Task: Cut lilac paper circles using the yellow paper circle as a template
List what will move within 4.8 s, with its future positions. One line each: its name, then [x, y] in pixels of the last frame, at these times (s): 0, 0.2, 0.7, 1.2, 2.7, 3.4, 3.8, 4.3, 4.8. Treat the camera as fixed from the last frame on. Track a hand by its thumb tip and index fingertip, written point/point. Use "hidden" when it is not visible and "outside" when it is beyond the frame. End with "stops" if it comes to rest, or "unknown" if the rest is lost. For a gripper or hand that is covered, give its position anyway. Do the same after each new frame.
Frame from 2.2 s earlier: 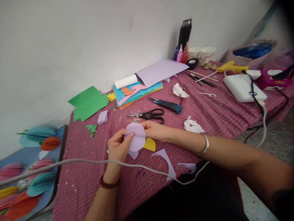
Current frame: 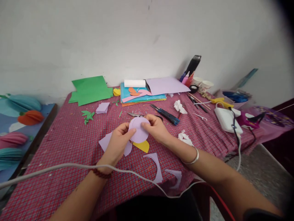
folded lilac paper circles: [139, 130] [137, 128] [131, 124] [135, 125] [138, 126] [135, 127] [139, 125] [130, 126] [115, 121]
left hand: [137, 129]/[136, 126] [136, 128]/[137, 125] [131, 125]/[128, 120] [132, 127]/[132, 126] [137, 128]/[134, 126] [136, 127]/[132, 125] [135, 127]/[133, 126] [130, 124]/[129, 120] [116, 123]/[115, 117]
right hand: [140, 123]/[147, 126] [141, 122]/[146, 124] [149, 113]/[139, 128] [142, 119]/[143, 126] [138, 131]/[138, 125] [138, 130]/[134, 124] [137, 130]/[137, 126] [136, 131]/[137, 132] [141, 149]/[139, 141]

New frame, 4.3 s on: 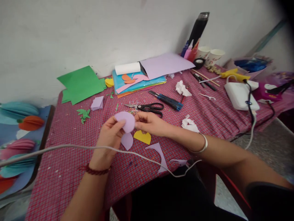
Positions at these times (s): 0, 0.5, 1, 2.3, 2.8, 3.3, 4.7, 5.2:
folded lilac paper circles: [126, 121] [110, 118] [120, 117] [127, 117] [131, 116] [135, 116] [134, 121] [128, 120]
folded yellow paper circle: [143, 137] [140, 138] [136, 120] [134, 120] [134, 121] [136, 120] [140, 123] [138, 126]
left hand: [125, 119]/[123, 115] [111, 119]/[108, 114] [127, 123]/[125, 113] [132, 121]/[136, 121] [133, 122]/[138, 124] [137, 126]/[140, 133] [139, 127]/[138, 128] [134, 127]/[131, 135]
right hand: [133, 125]/[134, 126] [142, 142]/[140, 135] [136, 118]/[140, 119] [136, 119]/[139, 119] [135, 120]/[139, 121] [136, 122]/[135, 118] [137, 117]/[136, 113] [133, 121]/[132, 122]

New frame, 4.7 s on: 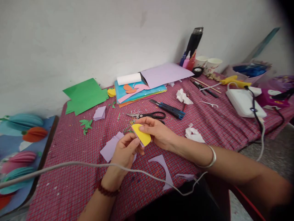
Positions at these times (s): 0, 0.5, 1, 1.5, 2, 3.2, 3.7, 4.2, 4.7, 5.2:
folded lilac paper circles: [136, 133] [130, 132] [103, 128] [106, 130] stops
folded lilac paper circles: [131, 155] [131, 155] [131, 155] [128, 153] [109, 132] [128, 132] [139, 143] [141, 139] [143, 136] [141, 139]
folded yellow paper circle: [142, 134] [140, 137] [143, 127] [142, 128] [142, 127] [137, 136] [137, 134] [141, 139] [142, 137] [147, 138]
left hand: [141, 139]/[140, 139] [136, 139]/[133, 147] [104, 129]/[98, 124] [126, 154]/[127, 146] [110, 130]/[107, 130] [134, 134]/[132, 138] [137, 134]/[134, 139] [140, 141]/[139, 141] [140, 140]/[139, 138] [138, 140]/[139, 138]
right hand: [138, 129]/[137, 123] [135, 132]/[134, 134] [141, 125]/[142, 126] [140, 126]/[141, 127] [142, 125]/[145, 125] [137, 133]/[141, 133] [137, 131]/[142, 133] [143, 136]/[142, 130] [143, 141]/[146, 139] [148, 141]/[151, 140]

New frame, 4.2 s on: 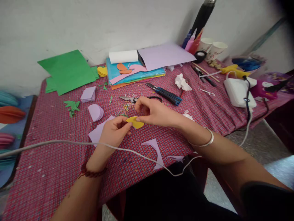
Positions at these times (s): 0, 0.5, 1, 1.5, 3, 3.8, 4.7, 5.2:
folded lilac paper circles: [136, 120] [137, 117] [136, 120] [138, 119] [136, 127] [135, 116] [137, 114] [137, 112]
folded yellow paper circle: [135, 122] [136, 121] [141, 122] [143, 121] [142, 127] [140, 124] [140, 122] [140, 121]
left hand: [133, 124]/[133, 124] [134, 123]/[133, 122] [131, 124]/[133, 122] [135, 126]/[137, 126] [138, 132]/[137, 135] [137, 128]/[137, 130] [137, 126]/[137, 133] [136, 124]/[137, 134]
right hand: [137, 119]/[137, 113] [137, 125]/[140, 123] [141, 125]/[145, 124] [145, 123]/[147, 121] [141, 126]/[138, 125] [137, 118]/[140, 120] [136, 119]/[140, 119] [137, 118]/[138, 118]

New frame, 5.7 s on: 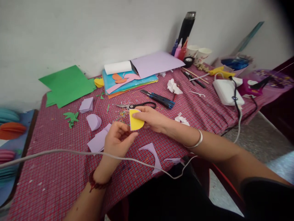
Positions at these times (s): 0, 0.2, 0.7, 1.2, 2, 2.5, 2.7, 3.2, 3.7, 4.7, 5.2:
folded lilac paper circles: [131, 114] [130, 114] [129, 114] [138, 109] [138, 110] [139, 112] [129, 119] [131, 116] hidden hidden hidden
folded yellow paper circle: [136, 120] [135, 123] [134, 121] [133, 118] [134, 119] [134, 120] [135, 121] [135, 125] [133, 128] [126, 130] [100, 121]
left hand: [137, 133]/[129, 131] [139, 135]/[134, 124] [129, 130]/[129, 122] [122, 125]/[128, 124] [129, 129]/[129, 128] [126, 126]/[129, 134] [128, 128]/[130, 136] [131, 130]/[128, 140] [133, 129]/[130, 133] [130, 131]/[129, 128] [107, 123]/[102, 121]
right hand: [132, 117]/[134, 117] [130, 118]/[132, 120] [129, 115]/[133, 119] [128, 119]/[132, 117] [130, 121]/[132, 119] [127, 122]/[130, 119] [127, 119]/[133, 118] [129, 121]/[133, 122] [127, 126]/[132, 125] [130, 123]/[133, 124] [144, 113]/[139, 109]

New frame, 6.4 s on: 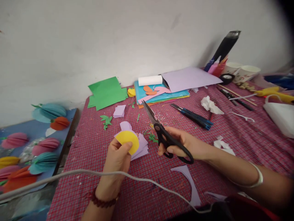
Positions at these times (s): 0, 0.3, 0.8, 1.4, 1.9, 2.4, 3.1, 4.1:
folded lilac paper circles: [136, 137] [139, 138] [142, 141] hidden hidden hidden hidden [149, 149]
folded yellow paper circle: [128, 141] [130, 142] [132, 142] [132, 141] [133, 141] [132, 141] [133, 143] [142, 153]
black-handled scissors: [164, 135] [167, 137] [158, 146] [157, 146] [157, 145] [159, 146] [161, 146] [174, 145]
left hand: [134, 140]/[130, 134] [137, 142]/[131, 135] [140, 141]/[133, 136] [139, 140]/[133, 136] [140, 141]/[134, 136] [139, 141]/[134, 137] [139, 144]/[135, 137] [145, 155]/[147, 149]
right hand: [168, 152]/[157, 136] [169, 153]/[157, 135] [161, 164]/[151, 146] [160, 163]/[151, 146] [159, 161]/[150, 146] [160, 161]/[152, 149] [164, 161]/[153, 149] [182, 157]/[168, 150]

